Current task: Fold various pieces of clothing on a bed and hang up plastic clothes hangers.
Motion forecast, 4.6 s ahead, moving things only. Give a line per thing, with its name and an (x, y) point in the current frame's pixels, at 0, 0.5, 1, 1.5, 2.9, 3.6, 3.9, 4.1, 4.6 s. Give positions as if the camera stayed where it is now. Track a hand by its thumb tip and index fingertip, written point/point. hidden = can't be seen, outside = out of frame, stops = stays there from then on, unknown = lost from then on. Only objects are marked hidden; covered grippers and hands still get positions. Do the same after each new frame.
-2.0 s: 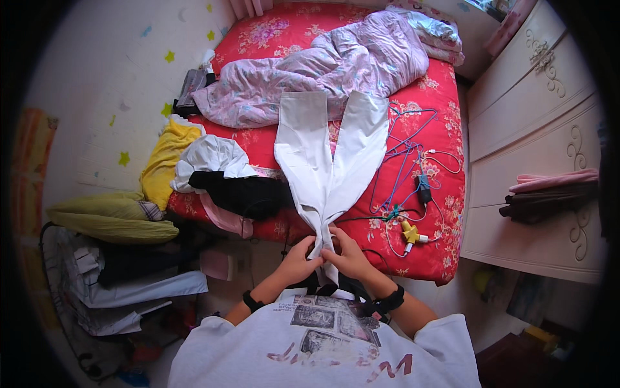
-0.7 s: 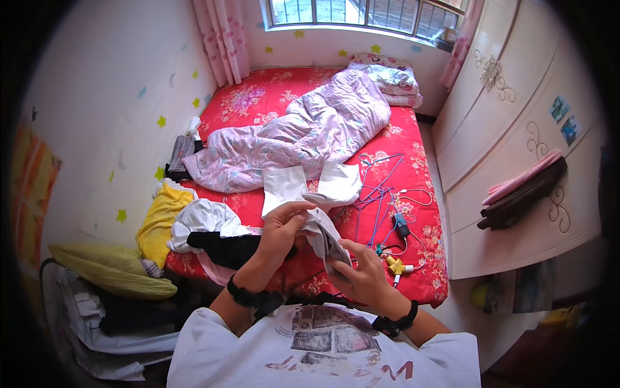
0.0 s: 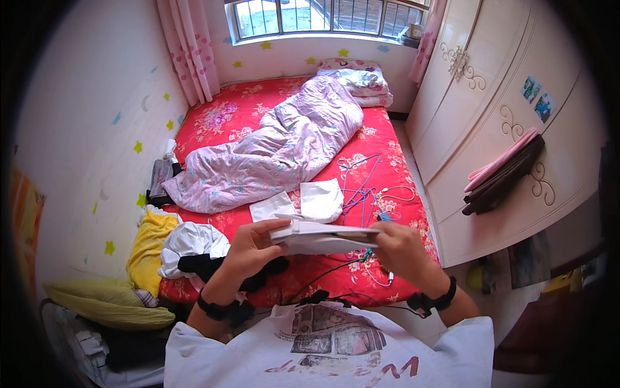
white trousers: (315, 231) (305, 171) (282, 147) (244, 120) (241, 167) (291, 128) (298, 132) (326, 145) (311, 67)
left hand: (284, 245)/(290, 219) (229, 97)/(236, 92) (205, 18)/(227, 15) (136, 27)/(175, 16) (144, 93)/(161, 86) outside outside (261, 17)/(260, 24) outside
right hand: (377, 242)/(377, 239) (411, 91)/(407, 74) (413, 125)/(410, 121) (313, 184)/(301, 186) (297, 76)/(291, 64) outside outside (369, 4)/(375, 12) outside

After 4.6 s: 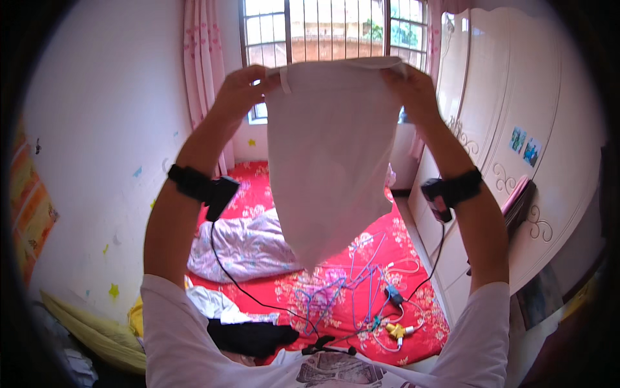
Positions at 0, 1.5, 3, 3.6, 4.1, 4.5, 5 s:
white trousers: (329, 165) (332, 336) (295, 317) (304, 327) (298, 296) (303, 292) (314, 242)
left hand: (285, 81)/(281, 84) (307, 292)/(300, 294) (208, 279)/(207, 278) (256, 318)/(250, 310) (342, 339)/(326, 315) (274, 292)/(280, 288) (277, 159)/(282, 159)
right hand: (389, 76)/(384, 78) outside (412, 328)/(411, 330) (395, 339)/(393, 337) (356, 296)/(351, 292) (362, 253)/(361, 250) (361, 144)/(356, 152)

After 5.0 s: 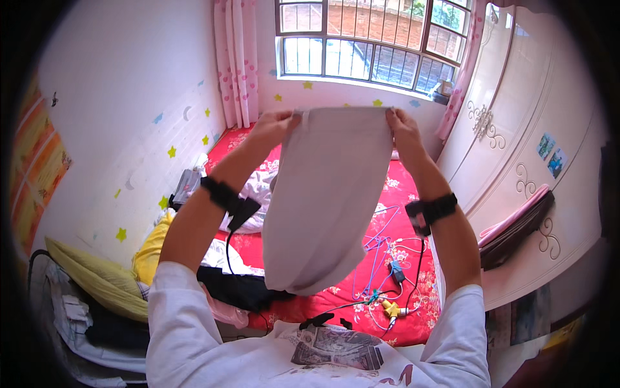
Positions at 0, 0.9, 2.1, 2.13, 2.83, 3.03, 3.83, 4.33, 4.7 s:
white trousers: (325, 204) (326, 273) (320, 280) (323, 282) (324, 289) (324, 292) (325, 305) (313, 308) (311, 301)
left hand: (297, 112)/(303, 113) (273, 327)/(278, 327) (283, 333)/(278, 331) (285, 334)/(280, 331) (297, 365)/(295, 364) (301, 364)/(301, 367) (301, 379)/(299, 373) (253, 383)/(251, 380) outside
right hand: (387, 109)/(381, 117) (339, 347)/(337, 345) (343, 307)/(347, 303) (343, 307)/(347, 304) (343, 337)/(343, 338) (330, 361)/(328, 366) (335, 385)/(341, 385) (354, 312)/(357, 308) (345, 250)/(337, 245)

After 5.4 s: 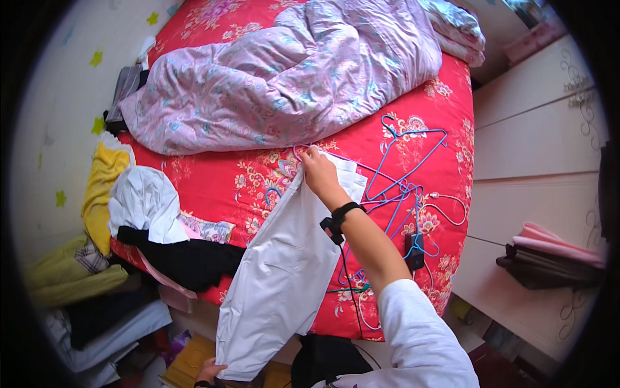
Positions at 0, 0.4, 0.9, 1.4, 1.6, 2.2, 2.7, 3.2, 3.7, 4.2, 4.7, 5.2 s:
white trousers: (286, 257) (285, 260) (288, 263) (283, 264) (279, 267) (282, 256) (282, 259) (274, 289) (276, 301) (283, 253) (284, 243) (293, 251)
left hand: (224, 366)/(221, 359) (220, 366)/(217, 359) (209, 371)/(206, 366) (219, 369)/(216, 361) (217, 373)/(213, 365) (222, 350)/(220, 341) (228, 362)/(232, 349) (223, 360)/(234, 355) (225, 364)/(219, 340) (236, 264)/(243, 265) (241, 299)/(240, 290) (242, 320)/(246, 307)
right hand: (310, 166)/(304, 153) (342, 175)/(353, 171) (354, 177)/(357, 177) (348, 175)/(359, 156) (326, 172)/(338, 160) (349, 130)/(360, 117) (289, 357)/(290, 354) (261, 360)/(253, 352) (273, 370)/(287, 359) (314, 281)/(305, 283) (297, 306)/(306, 296) (301, 328)/(307, 323)

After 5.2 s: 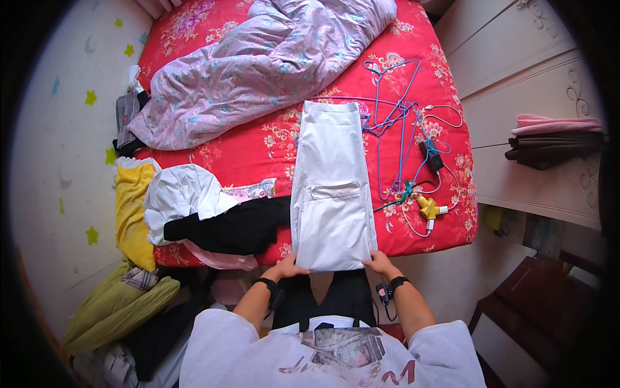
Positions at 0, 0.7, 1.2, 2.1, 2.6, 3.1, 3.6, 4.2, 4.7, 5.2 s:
white trousers: (333, 191) (332, 196) (331, 222) (334, 170) (338, 174) (339, 208) (290, 137) (278, 136) stops
left hand: (307, 271)/(307, 258) (307, 274)/(307, 272) (297, 301)/(288, 283) (295, 145)/(281, 133) (316, 193)/(310, 190) (326, 240)/(324, 232) (315, 182)/(313, 176) (241, 238)/(222, 219) (209, 229)/(208, 229) (198, 229)/(195, 220)
right hand: (362, 262)/(365, 258) (352, 271)/(358, 266) (361, 296)/(373, 276) (375, 142)/(387, 131) (360, 201)/(364, 200) (369, 216)/(368, 207) (329, 106)/(326, 88) (403, 230)/(407, 222) (399, 257)/(402, 249) (402, 264)/(404, 255)

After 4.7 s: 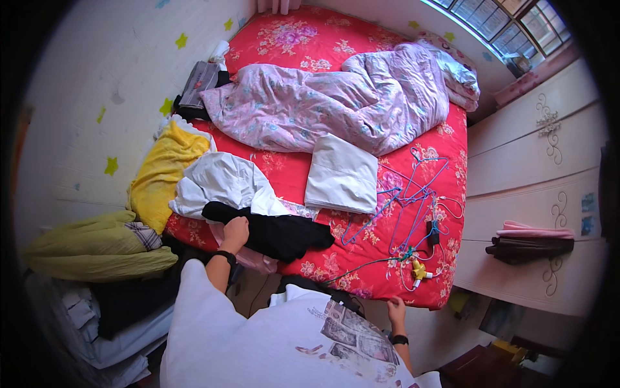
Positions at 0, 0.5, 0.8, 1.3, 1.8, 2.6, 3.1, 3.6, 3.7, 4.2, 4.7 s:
black top: (276, 234) (270, 235) (275, 240) (359, 330) (440, 333) (476, 314) (460, 303) (429, 225) (433, 216) (403, 216) (354, 233)
left hand: (247, 224)/(245, 224) (234, 220)/(235, 211) (249, 234)/(248, 230) (342, 320)/(351, 315) (382, 324)/(390, 310) (406, 276)/(426, 259) (392, 268)/(405, 252) (361, 139)/(371, 129) (373, 126)/(382, 115) (315, 238)/(325, 220) (308, 285)/(297, 269)
right hand: (388, 302)/(392, 297) (392, 307)/(395, 301) (388, 308)/(391, 302) (351, 322)/(349, 309) (411, 313)/(412, 306) (465, 281)/(476, 266) (497, 266)/(508, 248) (481, 223)/(481, 208) (485, 212)/(486, 197) (410, 264)/(421, 255) (372, 298)/(377, 294)

